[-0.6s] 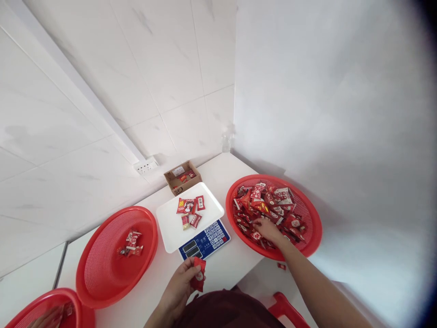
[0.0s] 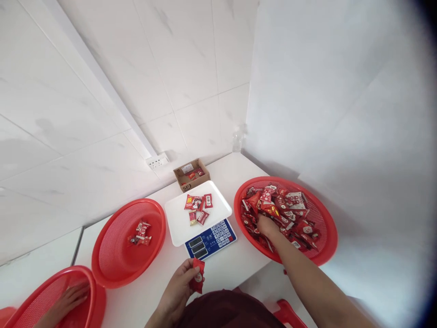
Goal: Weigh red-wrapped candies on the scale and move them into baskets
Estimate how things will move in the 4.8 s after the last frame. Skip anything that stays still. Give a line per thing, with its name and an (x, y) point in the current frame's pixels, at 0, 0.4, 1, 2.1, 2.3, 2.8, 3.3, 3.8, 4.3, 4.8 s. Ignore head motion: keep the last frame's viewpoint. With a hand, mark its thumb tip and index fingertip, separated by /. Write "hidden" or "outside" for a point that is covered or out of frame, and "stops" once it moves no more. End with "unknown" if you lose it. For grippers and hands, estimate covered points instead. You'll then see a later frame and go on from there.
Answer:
red candy packet with round white emblem: (197, 276) (197, 277) (198, 268) (198, 271) (195, 274) (195, 266) (192, 266) (198, 268) (200, 272) (207, 271)
red and white patterned candy packet: hidden hidden hidden hidden hidden hidden hidden (268, 234) (276, 231) (240, 276)
small bright red candy: hidden hidden hidden hidden hidden hidden hidden (271, 215) (279, 218) (223, 248)
left hand: (201, 266)/(199, 267) (200, 268)/(198, 268) (201, 253)/(201, 259) (201, 256)/(202, 259) (198, 258)/(199, 263) (198, 252)/(199, 256) (195, 252)/(196, 257) (203, 254)/(203, 258) (204, 257)/(205, 261) (210, 257)/(210, 255)
right hand: (258, 221)/(254, 218) (261, 227)/(259, 226) (265, 224)/(265, 223) (283, 225)/(278, 222) (278, 212)/(275, 205) (273, 214)/(268, 209) (278, 197)/(274, 193) (272, 219)/(268, 217) (279, 218)/(276, 217) (225, 251)/(224, 252)

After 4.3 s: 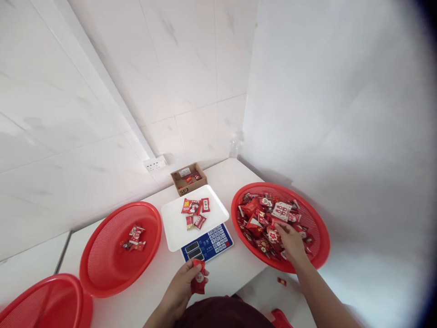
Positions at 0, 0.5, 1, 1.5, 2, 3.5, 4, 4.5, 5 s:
red candy packet with round white emblem: (199, 277) (206, 276) (211, 275) (217, 270) (231, 258) (238, 248) (244, 228) (229, 221) (228, 227)
red and white patterned candy packet: (272, 235) (239, 280) (229, 287) (227, 277) (242, 263) (247, 250) (250, 234) (235, 221) (234, 228)
small bright red candy: (275, 222) (222, 252) (215, 259) hidden hidden hidden hidden hidden hidden
small red plastic basket: (122, 249) (122, 249) (122, 249) (122, 249) (128, 255) (130, 256) (125, 259) stops
small gold and red candy: (190, 221) (190, 221) (190, 221) (190, 221) (190, 221) (190, 221) (190, 222) (158, 229) (138, 242)
left hand: (203, 261)/(203, 266) (209, 261)/(209, 259) (215, 267)/(214, 252) (195, 263)/(191, 249) (103, 294)/(71, 298) (93, 279)/(82, 268) (194, 232)/(195, 222) (158, 231)/(163, 225) (176, 237)/(178, 229)
right hand: (275, 222)/(273, 221) (224, 255)/(223, 256) (215, 263)/(217, 263) (215, 253)/(220, 254) (231, 243)/(235, 243) (243, 232)/(247, 232) (252, 222)/(253, 218) (236, 206)/(238, 205) (236, 213)/(238, 212)

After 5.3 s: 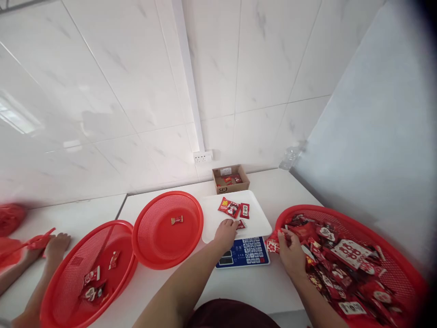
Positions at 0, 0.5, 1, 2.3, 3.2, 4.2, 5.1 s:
red and white patterned candy packet: (272, 246) (274, 246) (273, 247) (273, 247) (272, 247) (273, 247) (251, 276)
small red candy with white lettering: (239, 224) (204, 220) (169, 235) stops
red-yellow and red-white candy pair: (229, 208) (229, 208) (229, 208) (168, 224) (181, 229) stops
red candy packet with white label: (244, 210) (244, 210) (244, 210) (244, 210) (246, 208) (165, 237) (174, 226)
left hand: (237, 232)/(240, 224) (201, 226)/(204, 219) (192, 219)/(189, 209) (174, 219)/(167, 216) (251, 220)/(251, 211) (182, 238)/(181, 230) (240, 252)/(238, 255)
right hand: (281, 231)/(281, 231) (281, 232)/(282, 231) (280, 232)/(282, 231) (280, 234)/(282, 232) (280, 232)/(281, 231) (280, 233)/(281, 232) (244, 250)/(242, 246)

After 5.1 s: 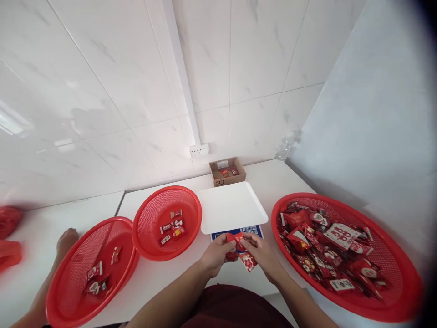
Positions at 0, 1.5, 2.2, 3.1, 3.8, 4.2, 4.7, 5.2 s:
red candy packet with round white emblem: (231, 248) (238, 268) (227, 260) (220, 242) (222, 240) (224, 240) (222, 244) (219, 240)
red and white patterned candy packet: (248, 261) (248, 250) (232, 242) (223, 254) (223, 253) (224, 255) (223, 257) (219, 253)
small bright red candy: (240, 239) (239, 203) stops
left hand: (237, 240)/(235, 243) (245, 249)/(245, 257) (233, 248)/(234, 248) (219, 235)/(224, 240) (223, 237)/(223, 240) (225, 239)/(223, 242) (224, 240)/(223, 245) (221, 238)/(221, 241)
right hand: (240, 237)/(239, 234) (262, 231)/(257, 224) (320, 234)/(327, 228) (294, 233)/(291, 230) (326, 234)/(327, 235) (328, 237)/(331, 232) (296, 240)/(302, 241) (306, 229)/(305, 230)

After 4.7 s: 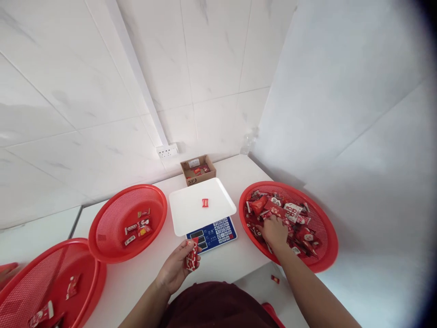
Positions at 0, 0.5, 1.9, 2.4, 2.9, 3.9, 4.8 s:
red candy packet with round white emblem: (193, 245) (190, 242) (195, 269) (194, 273) (188, 263) (200, 263) (200, 254)
red and white patterned candy packet: (192, 260) (188, 256) (199, 262) (199, 262) (211, 220) (210, 209) (210, 209)
dark red candy with white circle: hidden (262, 214) (196, 202) stops
left hand: (195, 241)/(195, 246) (192, 239)/(193, 242) (207, 256)/(204, 258) (205, 255)/(201, 265) (193, 253)/(195, 246) (200, 254)/(198, 244) (200, 251)/(197, 253)
right hand: (259, 225)/(264, 225) (265, 214)/(265, 215) (203, 249)/(204, 252) (204, 252)/(208, 254) (216, 217)/(217, 219) (202, 257)/(211, 266) (255, 213)/(258, 202)

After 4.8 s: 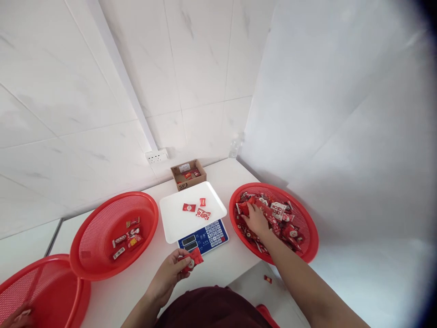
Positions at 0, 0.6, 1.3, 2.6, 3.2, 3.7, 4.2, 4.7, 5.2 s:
red candy packet with round white emblem: (192, 260) (192, 258) hidden (167, 248) (172, 249) (206, 278) (204, 281) (202, 270) (223, 241)
large red packet with gold print: (243, 209) (253, 206) (197, 256) (184, 213) stops
left hand: (192, 256)/(189, 258) (192, 253)/(192, 251) (198, 251)/(203, 255) (161, 246)/(166, 248) (167, 247)/(172, 249) (207, 279)/(207, 261) (205, 274)/(205, 264) (189, 257)/(192, 254) unknown
right hand: (245, 215)/(247, 203) (257, 212)/(256, 202) (205, 254)/(201, 249) (185, 221)/(184, 212) (201, 210)/(202, 201) (210, 267)/(211, 286) (202, 272)/(212, 291) (201, 265)/(209, 278) (225, 239)/(226, 251)

